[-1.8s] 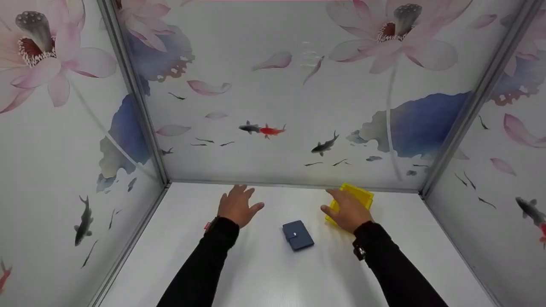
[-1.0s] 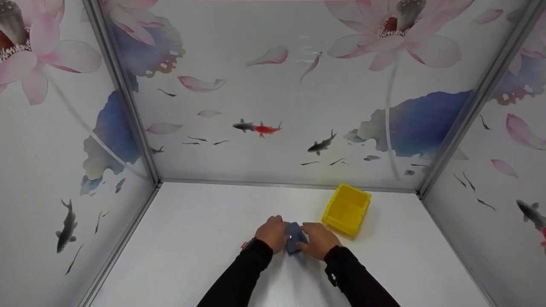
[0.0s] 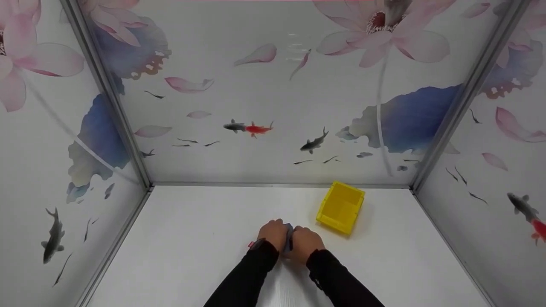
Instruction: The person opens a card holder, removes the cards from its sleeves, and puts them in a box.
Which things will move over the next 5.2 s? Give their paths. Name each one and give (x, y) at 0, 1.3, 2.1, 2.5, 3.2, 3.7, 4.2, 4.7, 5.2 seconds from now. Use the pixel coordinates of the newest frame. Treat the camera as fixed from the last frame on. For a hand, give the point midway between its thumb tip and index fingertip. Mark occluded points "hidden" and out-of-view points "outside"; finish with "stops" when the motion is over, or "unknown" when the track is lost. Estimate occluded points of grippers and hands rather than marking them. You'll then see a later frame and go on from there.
blue card holder: (288, 238) (279, 245) (279, 248) (287, 245) (293, 253) (293, 256) stops
left hand: (288, 234) (269, 250) (269, 252) (271, 250) (282, 251) (282, 256) stops
right hand: (292, 247) (287, 255) (294, 232) (307, 236) (314, 257) (301, 257) (292, 258) stops

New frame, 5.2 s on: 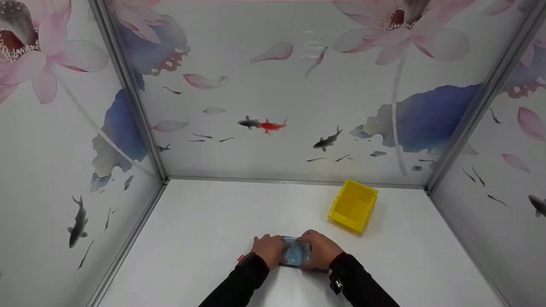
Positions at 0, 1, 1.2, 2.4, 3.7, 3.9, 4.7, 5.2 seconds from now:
teal card: (294, 252) (298, 253) (304, 252) (350, 213) stops
right hand: (301, 255) (306, 260) (311, 258) (354, 214) (310, 250) (304, 256) (298, 249) (297, 242)

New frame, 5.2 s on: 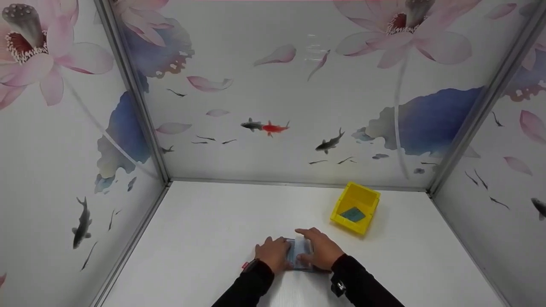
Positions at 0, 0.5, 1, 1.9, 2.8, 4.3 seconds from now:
teal card: hidden (297, 254) (297, 254) (298, 255) (303, 255) (355, 211)
right hand: (300, 244) (307, 247) (313, 254) (306, 258) (312, 261) (360, 217)

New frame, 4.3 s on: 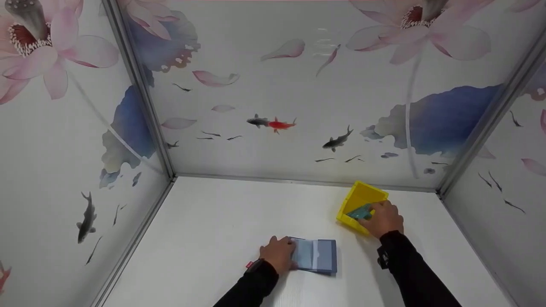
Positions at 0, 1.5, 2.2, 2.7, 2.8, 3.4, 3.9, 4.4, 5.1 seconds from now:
right hand: (367, 217) (313, 247) (302, 255) (310, 254) (313, 255) (317, 254) (310, 256) stops

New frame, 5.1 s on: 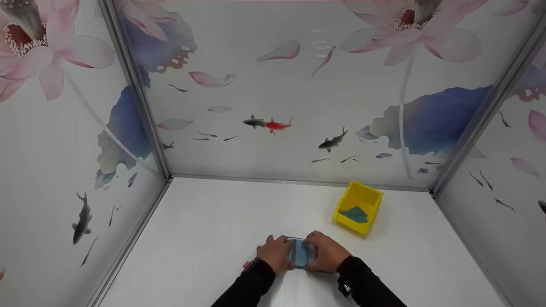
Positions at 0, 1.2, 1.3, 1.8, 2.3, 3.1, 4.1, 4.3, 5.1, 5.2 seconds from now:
teal card with black stripe: (300, 253) (302, 253) (302, 253) (308, 253) (323, 241) (357, 211) stops
right hand: (306, 257) (308, 260) (308, 261) (314, 261) (330, 246) (361, 212) (361, 211) (354, 209) (300, 250) (298, 250)

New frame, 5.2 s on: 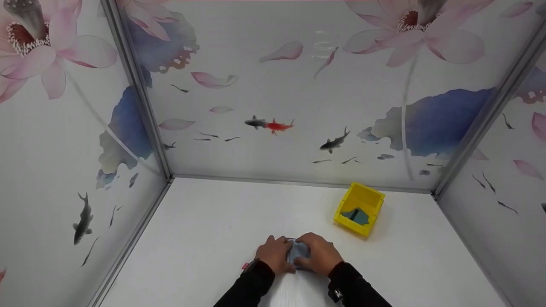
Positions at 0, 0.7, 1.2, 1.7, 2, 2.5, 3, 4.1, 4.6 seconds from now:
right hand: (299, 252) (300, 249) (307, 244) (316, 250) (315, 254) (308, 258) stops

